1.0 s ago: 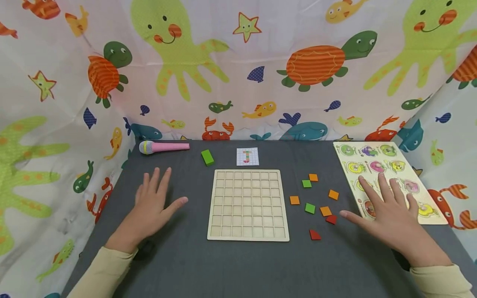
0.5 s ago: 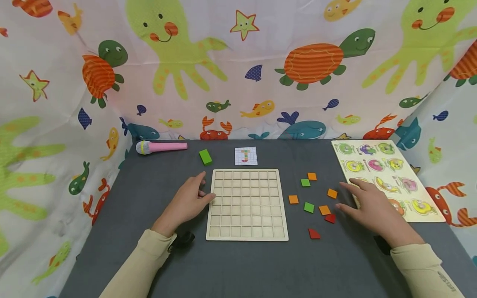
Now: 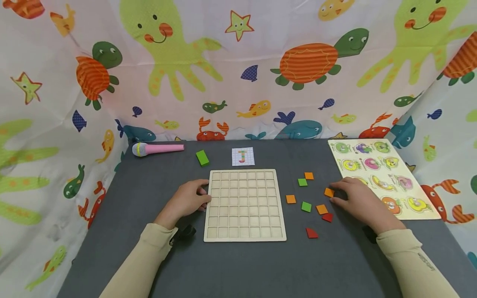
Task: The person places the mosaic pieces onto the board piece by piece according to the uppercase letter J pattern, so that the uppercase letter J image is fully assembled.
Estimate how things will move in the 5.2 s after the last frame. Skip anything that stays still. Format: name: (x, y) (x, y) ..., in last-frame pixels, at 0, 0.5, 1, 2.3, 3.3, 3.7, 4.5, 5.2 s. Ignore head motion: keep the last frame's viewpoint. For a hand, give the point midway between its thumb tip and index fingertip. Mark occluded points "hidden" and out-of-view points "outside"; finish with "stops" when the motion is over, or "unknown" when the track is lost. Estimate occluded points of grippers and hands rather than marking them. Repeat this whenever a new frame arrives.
orange square tile: (329, 193) (329, 192) (325, 191) (234, 181) stops
right hand: (330, 193) (328, 193) (326, 193) (237, 181) (236, 182) (237, 181) (307, 173) (309, 175)

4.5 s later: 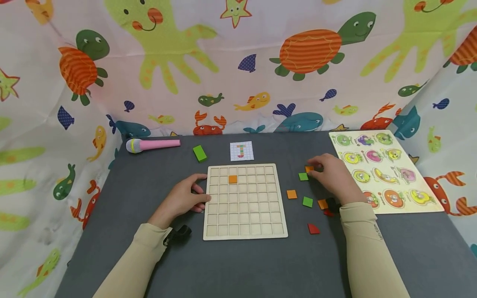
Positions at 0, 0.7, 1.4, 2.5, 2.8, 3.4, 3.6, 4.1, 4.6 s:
orange square tile: (309, 169) (309, 170) (305, 169) (251, 178) stops
right hand: (308, 168) (310, 170) (305, 169) (253, 177) (254, 178) (253, 178) (253, 178) (253, 178) (273, 176)

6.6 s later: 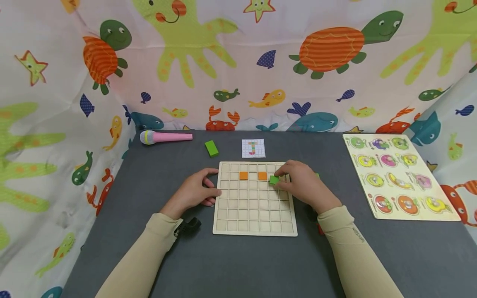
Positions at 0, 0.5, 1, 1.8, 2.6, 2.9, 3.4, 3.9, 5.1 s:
green square tile: (274, 180) (254, 175) stops
right hand: (277, 181) (258, 175) (256, 175) (255, 176) (260, 174) (283, 177) (326, 198) (334, 206) (327, 203)

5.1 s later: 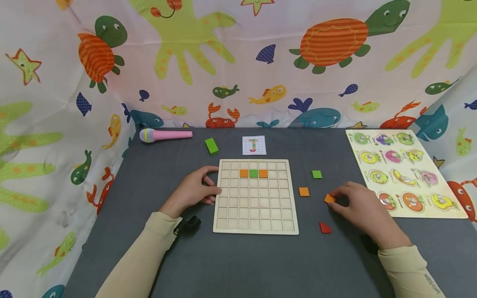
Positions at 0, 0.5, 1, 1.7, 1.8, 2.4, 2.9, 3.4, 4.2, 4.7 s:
orange square tile: (329, 199) (280, 185) (255, 183) stops
right hand: (329, 201) (282, 185) (257, 183) (255, 184) (255, 184) (256, 183) (264, 180) (306, 173) (318, 175) (317, 175)

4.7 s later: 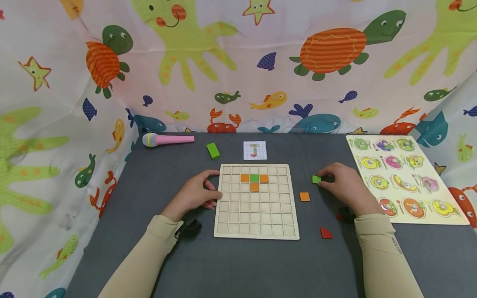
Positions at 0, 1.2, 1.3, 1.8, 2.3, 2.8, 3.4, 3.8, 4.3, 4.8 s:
green square tile: (316, 180) (260, 188) (257, 191) (254, 196) stops
right hand: (318, 180) (264, 188) (261, 191) (258, 197) (259, 197) (258, 196) (278, 191) (304, 196) stops

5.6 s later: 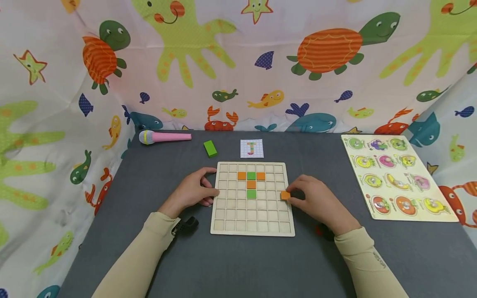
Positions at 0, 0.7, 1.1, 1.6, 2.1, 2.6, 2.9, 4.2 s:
orange square tile: (285, 195) (254, 202) stops
right hand: (288, 196) (258, 203) (257, 203) (256, 204) (257, 202) (261, 198) (279, 188) (315, 225)

